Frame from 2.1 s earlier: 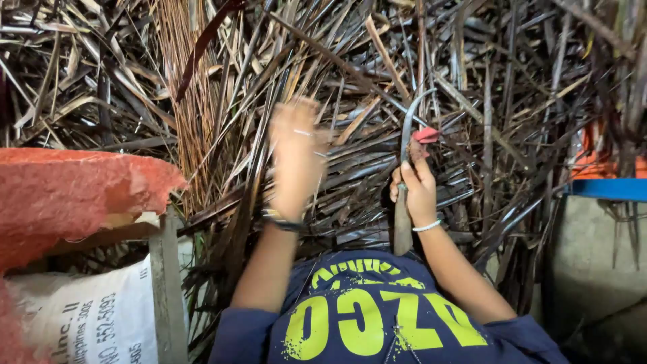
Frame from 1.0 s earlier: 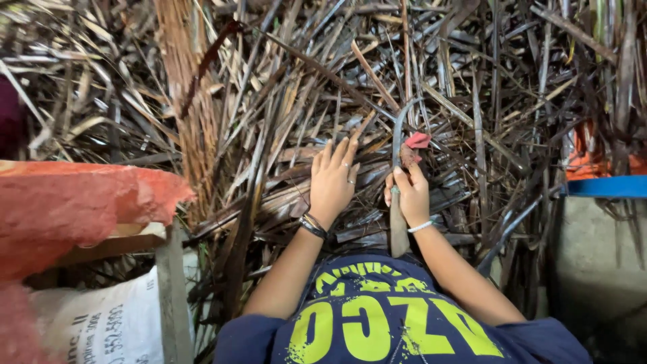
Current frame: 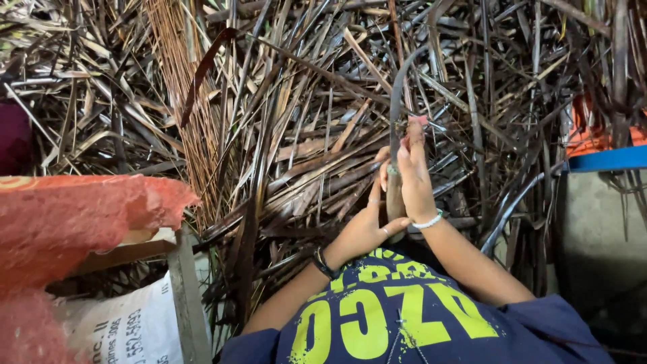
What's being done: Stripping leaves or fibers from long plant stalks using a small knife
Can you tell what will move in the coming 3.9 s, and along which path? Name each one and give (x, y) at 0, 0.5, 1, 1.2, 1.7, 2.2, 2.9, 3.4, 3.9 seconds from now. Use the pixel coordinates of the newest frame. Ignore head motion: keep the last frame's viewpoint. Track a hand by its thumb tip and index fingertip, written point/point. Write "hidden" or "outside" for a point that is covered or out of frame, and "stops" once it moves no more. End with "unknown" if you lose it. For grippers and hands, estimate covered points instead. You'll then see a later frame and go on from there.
curved knife with wooden handle: (393, 142) (331, 131) (329, 135) (331, 136) (330, 132) (331, 133) (337, 132) (337, 129) (339, 126)
left hand: (417, 218)/(381, 175) (369, 184)/(363, 171) (367, 185)/(360, 170) (368, 185)/(363, 172) (369, 184)/(363, 170) (368, 185)/(362, 172) (372, 184)/(367, 170) stops
right hand: (402, 149)/(411, 118) (431, 148)/(467, 129) (436, 163)/(430, 133) (456, 144)/(460, 113) (377, 146)/(397, 124) (429, 128)/(434, 118) (583, 212)/(632, 211) (511, 246)/(551, 232) (523, 238)/(578, 220)

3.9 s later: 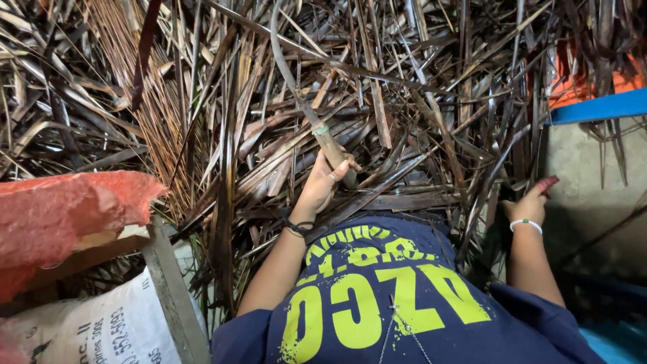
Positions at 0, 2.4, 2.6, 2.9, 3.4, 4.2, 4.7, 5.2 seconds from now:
curved knife with wooden handle: (303, 104) (315, 97) (314, 99) (314, 103) (321, 101) (398, 62) (451, 51) (451, 40)
bundle of long brown palm leaves: hidden hidden (534, 32) (376, 10) (375, 35) (375, 27) (382, 71) (387, 55)
left hand: (347, 163)/(342, 149) (359, 157)/(353, 143) (358, 160)/(354, 144) (360, 157)/(353, 142) (361, 156)/(355, 142) (400, 153)/(378, 127) (367, 117)/(359, 106) (421, 64)/(418, 34)

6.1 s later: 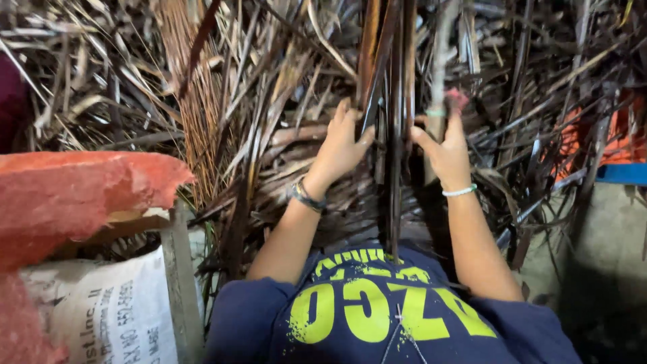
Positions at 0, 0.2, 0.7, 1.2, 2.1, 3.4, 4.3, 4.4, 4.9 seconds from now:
curved knife with wooden handle: (439, 81) (430, 88) (521, 91) (519, 109) (485, 107) (549, 118) (352, 175) (351, 176) (356, 182)
bundle of long brown palm leaves: (389, 91) (399, 92) (465, 108) (455, 102) (448, 79) (430, 121) stops
long brown palm leaf with midrib: hidden hidden hidden (422, 63) (448, 25) (508, 65) (354, 40) (378, 37) (419, 68)
left hand: (374, 130)/(362, 118) (401, 130)/(388, 120) (456, 154)/(444, 135) (405, 156)/(396, 145) (453, 116)/(417, 99) (369, 180)/(366, 156) (337, 168)/(344, 156) (346, 172)/(348, 158) (349, 182)/(358, 169)
right hand: (412, 126)/(448, 98) (416, 121)/(441, 101) (479, 147)/(531, 96) (485, 152)/(524, 117) (448, 153)/(498, 116) (533, 155)/(548, 126) (383, 205)/(368, 181) (377, 203)/(363, 172) (369, 195)/(350, 170)

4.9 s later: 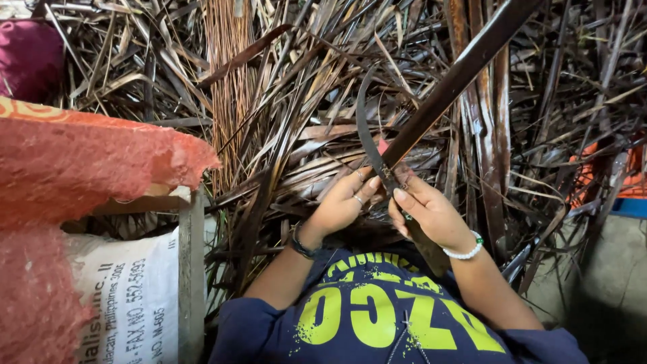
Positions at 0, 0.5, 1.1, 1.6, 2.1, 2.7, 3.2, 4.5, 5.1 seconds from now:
curved knife with wooden handle: (386, 177) (386, 184) (382, 179) (379, 164) (379, 171) (378, 159) (378, 167) (395, 155) (388, 162)
long brown palm leaf with midrib: (460, 76) (475, 89) (507, 123) (507, 116) (464, 78) (515, 99) (528, 79) (534, 57) (525, 72)
left hand: (377, 178)/(385, 168) (374, 184)/(375, 190) (358, 182)/(372, 170) (368, 161)/(379, 151) (361, 170)/(363, 171) (362, 169)/(370, 152) (358, 187)/(370, 169) (401, 185)/(384, 150) (371, 183)/(362, 174)
right hand: (398, 191)/(381, 165) (399, 197)/(380, 177) (397, 191)/(378, 170) (389, 173)/(384, 178) (393, 184)/(377, 164) (384, 173)/(377, 176) (388, 180)/(377, 179) (404, 172)/(399, 184) (396, 174)/(392, 183)

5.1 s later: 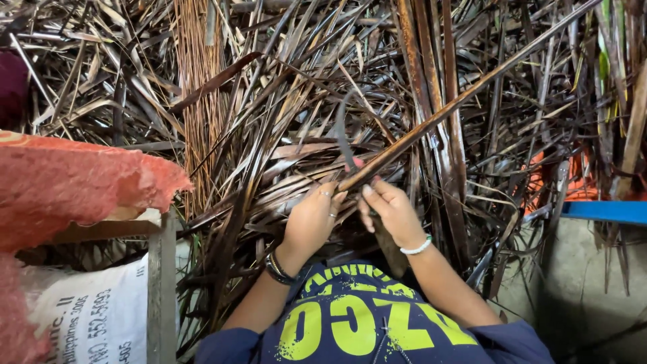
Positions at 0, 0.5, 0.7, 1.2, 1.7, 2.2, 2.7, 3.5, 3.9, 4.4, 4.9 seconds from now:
curved knife with wooden handle: (357, 177) (377, 165) (402, 157) (511, 147) (609, 234) (517, 165) (438, 162) (531, 168) (542, 171) (463, 176) (360, 184)
long brown palm leaf with midrib: (470, 93) (471, 108) (462, 117) (437, 158) (387, 218) (434, 149) (445, 137) (450, 173) (446, 175) (433, 152) (429, 120)
left hand: (343, 198)/(335, 190) (324, 205)/(319, 198) (311, 212)/(308, 204) (252, 227)/(260, 217) (191, 194)/(192, 190) (301, 127)/(299, 119) (331, 159)/(332, 148) (316, 203)/(321, 195) (317, 202)/(317, 188) (321, 200)/(335, 184) (346, 187)/(353, 188)
right hand: (365, 188)/(362, 197) (385, 174)/(386, 185) (408, 165)/(406, 173) (510, 151)/(509, 137) (635, 195)/(623, 191) (517, 174)/(522, 153) (436, 189)/(425, 168) (543, 168)/(514, 194) (554, 169)/(526, 194) (459, 178)/(454, 182) (371, 204)/(355, 189)

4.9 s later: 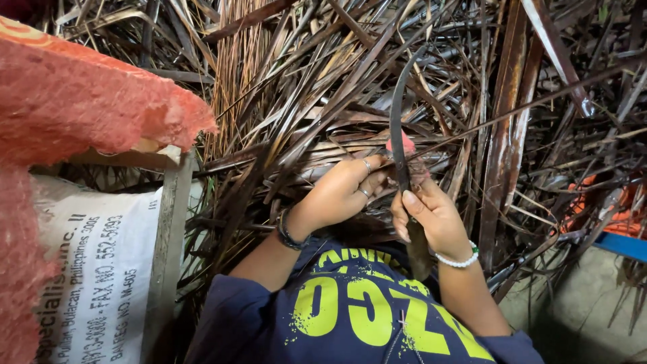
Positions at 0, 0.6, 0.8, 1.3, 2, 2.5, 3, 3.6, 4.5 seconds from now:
curved knife with wooden handle: (401, 170) (399, 172) (416, 165) (456, 153) (563, 142) (599, 150) (625, 155) (566, 196) (392, 183)
long brown palm leaf with midrib: (505, 116) (510, 127) (506, 115) (490, 130) (453, 154) (435, 151) (462, 141) (488, 145) (512, 141)
left hand: (385, 171)/(391, 173) (365, 174)/(386, 161) (362, 173)/(379, 167) (313, 186)/(336, 177) (233, 186)/(255, 174) (205, 182)/(222, 175) (268, 151)/(279, 154) (348, 143)/(352, 152) (388, 183)/(393, 187)
right hand: (407, 195)/(393, 174) (405, 192)/(395, 166) (418, 184)/(408, 167) (456, 168)/(453, 144) (559, 152)/(575, 119) unknown

